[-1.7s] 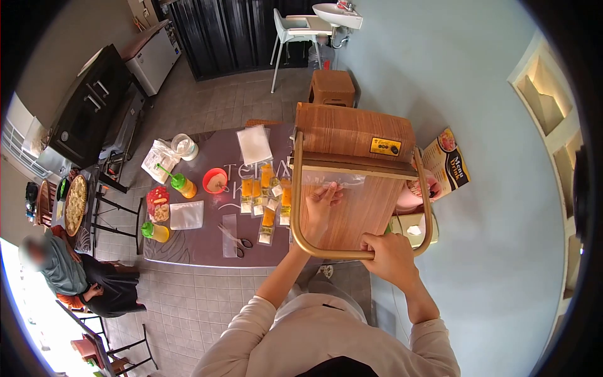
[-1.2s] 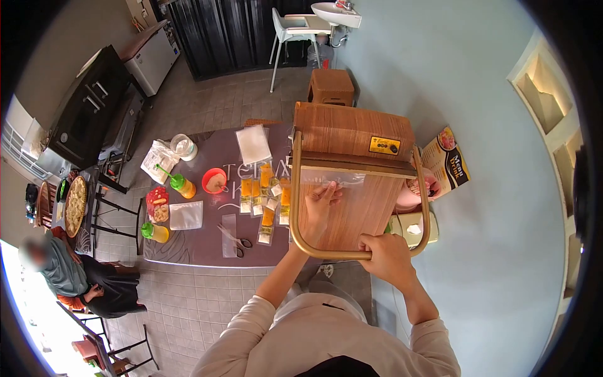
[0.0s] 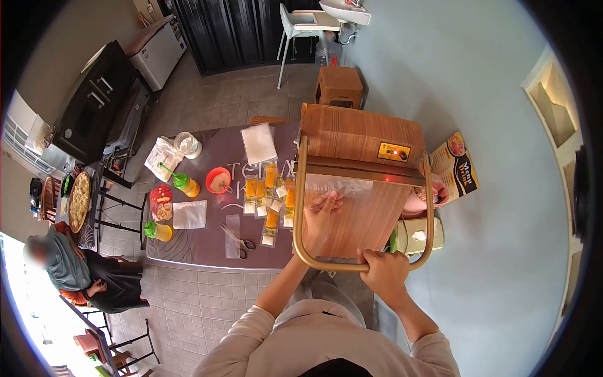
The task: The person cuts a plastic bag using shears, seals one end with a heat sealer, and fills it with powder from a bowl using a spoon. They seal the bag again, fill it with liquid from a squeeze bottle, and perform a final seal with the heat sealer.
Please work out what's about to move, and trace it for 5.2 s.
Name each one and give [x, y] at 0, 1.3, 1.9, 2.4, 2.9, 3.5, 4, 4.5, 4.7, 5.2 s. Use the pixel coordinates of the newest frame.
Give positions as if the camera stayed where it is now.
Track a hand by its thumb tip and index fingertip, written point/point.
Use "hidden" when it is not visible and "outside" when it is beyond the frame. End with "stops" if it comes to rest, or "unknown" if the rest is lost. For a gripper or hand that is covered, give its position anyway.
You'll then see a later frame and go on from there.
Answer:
clear narrow plastic bag: [339, 187] hidden [339, 189] [339, 189] [339, 189] [341, 186] [351, 197] [354, 206] [344, 205] [342, 202]
gold heat sealer handle: [355, 267] [356, 266] [357, 266] [357, 266] [389, 200] [393, 163] [393, 170] [389, 176] [389, 182] [386, 188]
right hand: [363, 253]/[371, 265] [366, 259]/[372, 264] [366, 257]/[372, 265] [367, 258]/[373, 265] [418, 185]/[434, 206] [430, 158]/[437, 165] [424, 156]/[443, 176] [426, 162]/[438, 180] [423, 168]/[437, 185] [421, 183]/[430, 188]

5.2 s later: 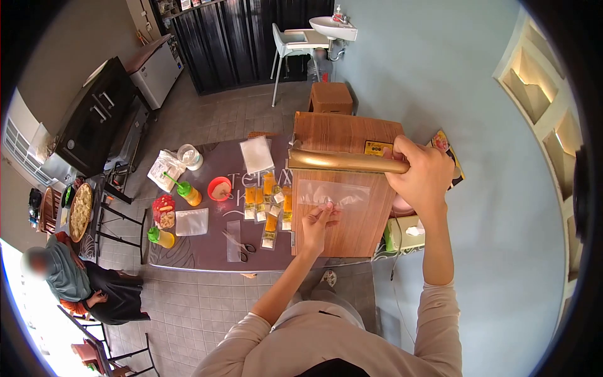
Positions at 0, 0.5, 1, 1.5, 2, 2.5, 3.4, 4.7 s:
clear narrow plastic bag: [334, 194] [264, 216] [219, 247] [225, 258] [222, 242] [180, 238] [167, 222] [178, 200]
gold heat sealer handle: [365, 163] [354, 242] [359, 247] stops
left hand: [330, 205]/[335, 207] [266, 226]/[271, 224] [220, 260]/[225, 256] [214, 268]/[219, 259] [211, 253]/[213, 248] [184, 236]/[186, 235] [176, 222]/[176, 221] [172, 222]/[176, 214]
right hand: [394, 156]/[401, 158] [362, 236]/[371, 238] [263, 286]/[273, 267] [233, 246]/[237, 243] [227, 229]/[229, 230] [180, 226]/[185, 225] [170, 212]/[172, 206] [185, 185]/[190, 186]

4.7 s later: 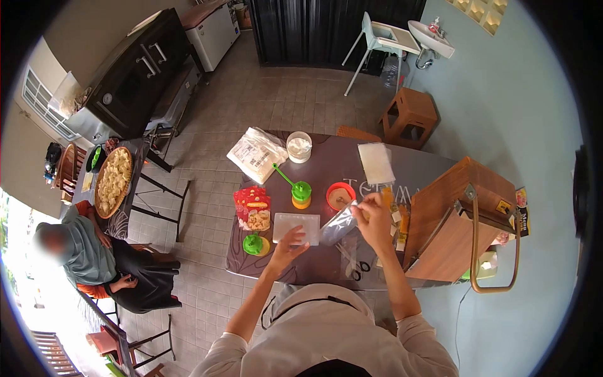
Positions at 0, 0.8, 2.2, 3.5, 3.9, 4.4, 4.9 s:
clear narrow plastic bag: [338, 224] [320, 241] [311, 237] [311, 238] [312, 237] [325, 216] [335, 198]
small metal spoon: [346, 203] [349, 204] [350, 207] [352, 208] [354, 207] [363, 189] [365, 178]
left hand: [309, 244]/[306, 231] [323, 241]/[322, 236] [315, 235]/[312, 232] [315, 235]/[312, 231] [316, 234]/[313, 231] [330, 215]/[327, 211] [340, 195]/[338, 190]
right hand: [354, 208]/[359, 209] [355, 210]/[361, 202] [362, 208]/[358, 209] [365, 212]/[360, 214] [366, 210]/[361, 213] [376, 191]/[373, 195] [382, 172]/[378, 179]

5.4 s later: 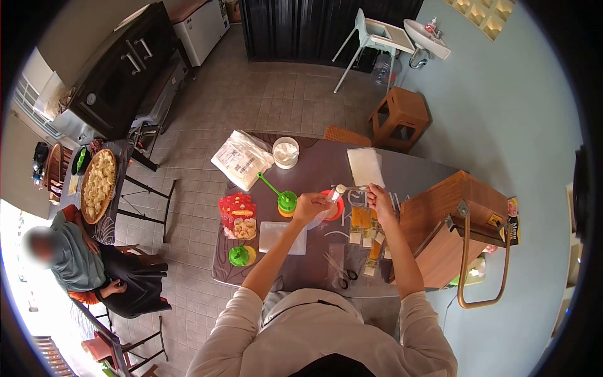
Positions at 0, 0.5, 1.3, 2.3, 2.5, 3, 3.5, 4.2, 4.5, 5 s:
clear narrow plastic bag: [323, 208] [323, 210] [323, 205] [332, 197] [328, 195] [315, 191] [329, 186] [341, 170] [338, 170] [264, 173]
small metal spoon: [354, 188] [355, 190] [348, 187] [348, 193] [361, 178] [335, 213] stops
left hand: [330, 205]/[326, 199] [331, 204]/[328, 199] [326, 198]/[327, 193] [330, 190]/[332, 186] [323, 190]/[326, 187] [307, 185]/[313, 180] [321, 191]/[321, 183] [315, 197]/[312, 180] [318, 202]/[308, 176] [268, 172]/[269, 169]
right hand: [371, 183]/[367, 190] [371, 183]/[368, 191] [359, 178]/[359, 183] [358, 187]/[363, 188] [384, 176]/[379, 181] [346, 210]/[356, 203] [332, 199]/[338, 198] [348, 175]/[343, 172] [344, 173]/[341, 171] [290, 174]/[292, 169]

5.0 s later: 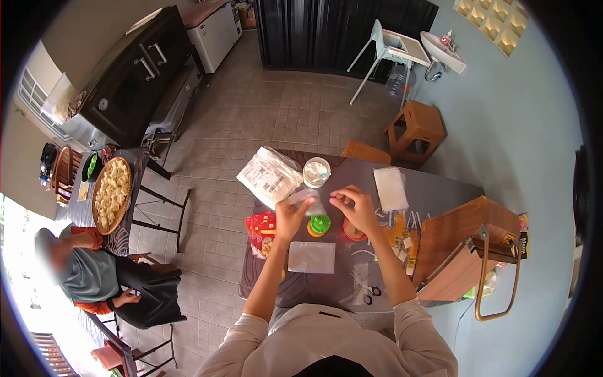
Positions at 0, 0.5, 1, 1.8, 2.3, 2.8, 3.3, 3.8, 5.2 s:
clear narrow plastic bag: [307, 201] [282, 199] [283, 211] [283, 214] [283, 214] [291, 192] [295, 189] [305, 189] [288, 180]
small spoon with teal-tinted handle: [322, 175] [321, 173] [321, 173] [327, 176] [328, 177] [333, 167] [330, 169] [329, 169] [317, 174]
left hand: [312, 200]/[312, 196] [286, 201]/[283, 199] [288, 209]/[285, 208] [287, 212]/[284, 213] [287, 214]/[283, 214] [297, 192]/[292, 191] [302, 190]/[296, 189] [308, 191]/[304, 189] [277, 180]/[286, 178]
right hand: [333, 202]/[335, 197] [322, 175]/[324, 172] [325, 170]/[326, 170] [340, 177]/[337, 178] [341, 179]/[337, 179] [347, 165]/[343, 165] [344, 165]/[340, 165] [341, 161]/[336, 161] [314, 175]/[316, 164]

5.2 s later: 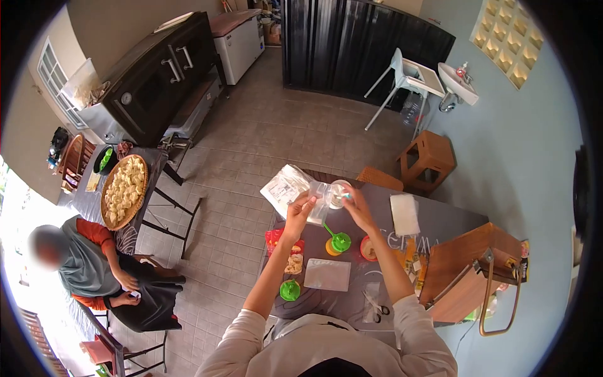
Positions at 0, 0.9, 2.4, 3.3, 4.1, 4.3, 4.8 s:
clear narrow plastic bag: [322, 199] [372, 244] [397, 299] [396, 290] [396, 287] [402, 292] [400, 284]
left hand: [312, 198]/[319, 197] [353, 257]/[355, 257] [370, 310]/[371, 309] [370, 302]/[373, 300] [372, 304]/[371, 306] [368, 303]/[371, 291] [360, 296]/[366, 285]
right hand: [344, 196]/[346, 186] [370, 249]/[367, 248] [391, 305]/[390, 302] [389, 301]/[390, 299] [390, 296]/[387, 292] [398, 294]/[393, 289] [395, 296]/[392, 292]

